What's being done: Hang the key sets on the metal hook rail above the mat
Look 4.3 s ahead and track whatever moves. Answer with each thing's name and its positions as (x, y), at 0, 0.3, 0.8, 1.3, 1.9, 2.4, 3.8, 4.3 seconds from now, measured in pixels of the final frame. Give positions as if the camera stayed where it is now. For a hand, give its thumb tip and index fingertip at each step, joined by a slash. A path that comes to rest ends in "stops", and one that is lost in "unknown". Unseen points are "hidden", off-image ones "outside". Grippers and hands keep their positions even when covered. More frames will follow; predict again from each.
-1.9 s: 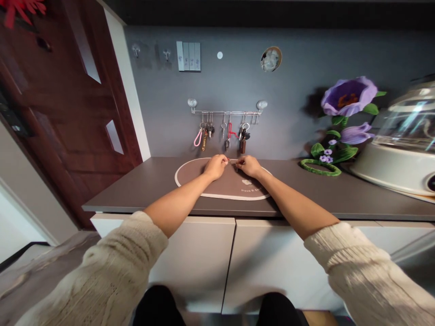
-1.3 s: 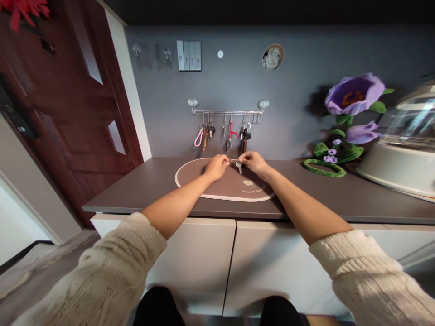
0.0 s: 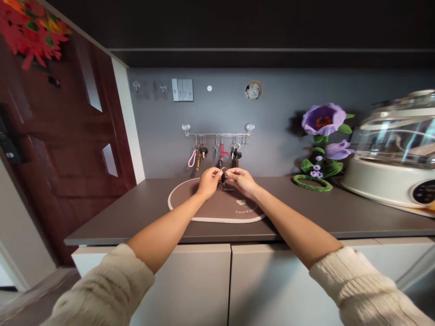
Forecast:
key ring with black fob: (224, 177) (230, 170) (244, 156) (243, 154) (244, 156) (240, 153) stops
left hand: (221, 172)/(222, 174) (221, 174)/(222, 176) (219, 178)/(221, 181) (218, 178)/(220, 181) (216, 176)/(218, 179) (212, 176)/(213, 177) (213, 175)/(215, 175) (215, 172)/(217, 174)
right hand: (226, 172)/(228, 173) (233, 167)/(234, 169) (245, 150)/(246, 148) (245, 146)/(246, 145) (245, 152)/(246, 151) (236, 165)/(235, 165) (222, 171)/(222, 173) (217, 171)/(220, 172)

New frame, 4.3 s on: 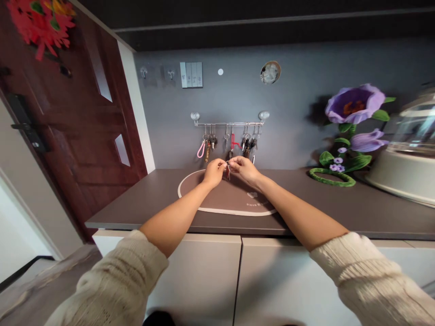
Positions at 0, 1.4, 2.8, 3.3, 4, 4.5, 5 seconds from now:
key set with pink loop strap: (202, 149) (202, 149) (202, 149) (202, 149) (205, 146) (206, 143) (205, 135)
key set with golden-brown lanyard: (207, 151) (207, 151) (207, 151) (207, 151) (210, 140) (210, 139) (209, 132)
black and silver key set: (212, 143) (212, 143) (212, 143) (212, 143) (213, 141) (212, 140) (211, 134)
key bunch with brown leather strap: (245, 147) (245, 147) (245, 147) (245, 147) (248, 144) (245, 142) (252, 138)
key with red tag: (228, 170) (262, 140) (261, 141) (261, 141) (259, 141) (256, 139) (259, 134)
left hand: (225, 164)/(227, 166) (229, 169)/(231, 172) (223, 178)/(209, 147) (221, 176)/(204, 147) (222, 143)/(205, 140) (218, 141)/(212, 143) (213, 137)/(206, 131)
right hand: (228, 163)/(230, 164) (263, 136)/(263, 134) (243, 175)/(257, 150) (245, 174)/(261, 150) (238, 144)/(267, 138) (237, 142)/(261, 137) (247, 139)/(260, 130)

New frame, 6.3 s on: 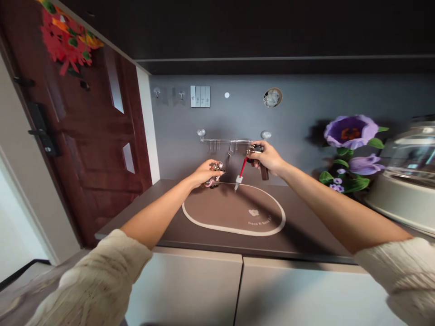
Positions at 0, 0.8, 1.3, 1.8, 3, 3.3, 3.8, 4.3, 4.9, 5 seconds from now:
key set with pink loop strap: (212, 179) (215, 193) (214, 192) (215, 192) (216, 193) (216, 193) (216, 193) (216, 193) (214, 189) (215, 188)
key set with golden-brown lanyard: (215, 172) (209, 199) (209, 198) (210, 198) hidden hidden (207, 198) stops
black and silver key set: (219, 168) (219, 201) stops
small silver key on ring: (229, 157) (229, 157) (233, 149) (230, 169) hidden hidden hidden hidden hidden hidden
key with red cord: (241, 175) (241, 204) stops
key bunch with brown leather strap: (260, 159) (256, 210) stops
key ring with black fob: (258, 149) (253, 202) (253, 202) (253, 202) hidden hidden hidden hidden hidden hidden
left hand: (224, 173)/(220, 165) (216, 188)/(215, 187) (215, 191)/(216, 190) (217, 192)/(219, 192) (203, 171)/(201, 192) (208, 167)/(204, 186) (219, 182)/(219, 183) (219, 191)/(217, 194) (217, 180)/(213, 188) (217, 179)/(213, 187)
right hand: (246, 156)/(251, 145) (230, 164)/(234, 162) (232, 147)/(232, 150) (227, 171)/(231, 176) (268, 171)/(264, 193) (260, 168)/(255, 188) (233, 179)/(232, 173) (229, 187)/(225, 184) (225, 187)/(223, 185) (224, 187)/(222, 185)

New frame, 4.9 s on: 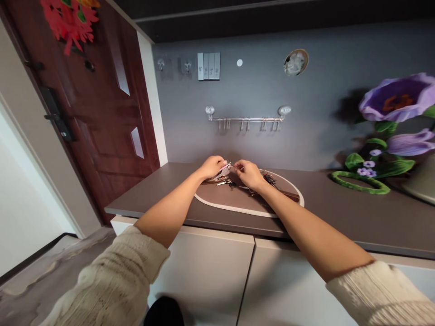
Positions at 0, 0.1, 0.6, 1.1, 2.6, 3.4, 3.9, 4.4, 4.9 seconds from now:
key set with pink loop strap: (225, 168) (225, 167) (227, 164) (227, 163) (223, 147) (214, 140) stops
left hand: (227, 162)/(223, 170) (227, 160)/(222, 168) (232, 155)/(229, 163) (230, 158)/(229, 161) (207, 145)/(211, 150) (204, 148)/(208, 150) (205, 148)/(209, 151) (212, 150)/(216, 153) (228, 170)/(229, 171)
right hand: (236, 169)/(233, 168) (235, 168)/(233, 167) (235, 164)/(234, 165) (240, 157)/(239, 160) (229, 134)/(231, 141) (222, 128)/(221, 130) unknown

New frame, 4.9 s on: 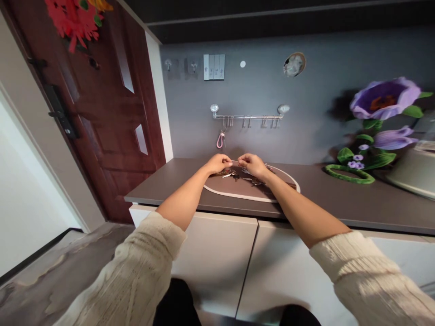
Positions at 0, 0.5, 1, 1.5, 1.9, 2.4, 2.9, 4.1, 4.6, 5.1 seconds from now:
key set with golden-brown lanyard: (225, 172) (228, 174) (229, 170) (225, 167) (226, 166) (233, 165) (234, 165) (229, 143) (226, 135) (226, 137)
left hand: (232, 164)/(232, 165) (232, 169)/(233, 172) (232, 160)/(232, 165) (232, 152)/(233, 155) (232, 152)/(233, 155) (233, 154)/(235, 157) (238, 156)/(236, 158) (218, 142)/(221, 146) (214, 143)/(218, 146) (213, 143)/(217, 145)
right hand: (240, 162)/(238, 162) (239, 167)/(235, 167) (236, 166)/(234, 165) (232, 161)/(233, 161) (236, 158)/(235, 158) (240, 153)/(238, 155) (239, 153)/(237, 155) (235, 131)/(237, 137) (232, 125)/(232, 125) unknown

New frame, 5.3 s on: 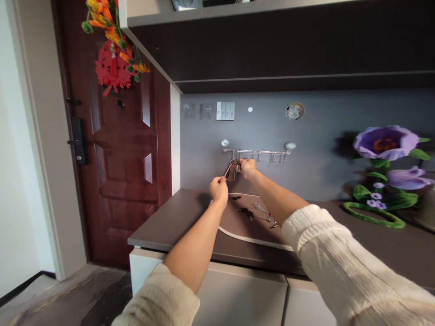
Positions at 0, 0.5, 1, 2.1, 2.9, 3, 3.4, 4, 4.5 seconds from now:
small black-headed key: (236, 197) (236, 197) (236, 197) (241, 200) (244, 204) (246, 202) (247, 196) stops
left hand: (223, 177)/(227, 178) (223, 177)/(227, 178) (223, 180)/(226, 182) (229, 192)/(230, 194) (237, 195)/(239, 196) (240, 197)/(241, 197) (246, 200)/(243, 199) (242, 192)/(243, 192) (243, 193)/(243, 194)
right hand: (239, 159)/(238, 160) (239, 162)/(239, 164) (240, 168)/(240, 168) (241, 200)/(235, 198) (246, 201)/(245, 205) (247, 199)/(246, 203) (247, 192)/(246, 198) (246, 188)/(248, 197) (246, 187)/(248, 196)

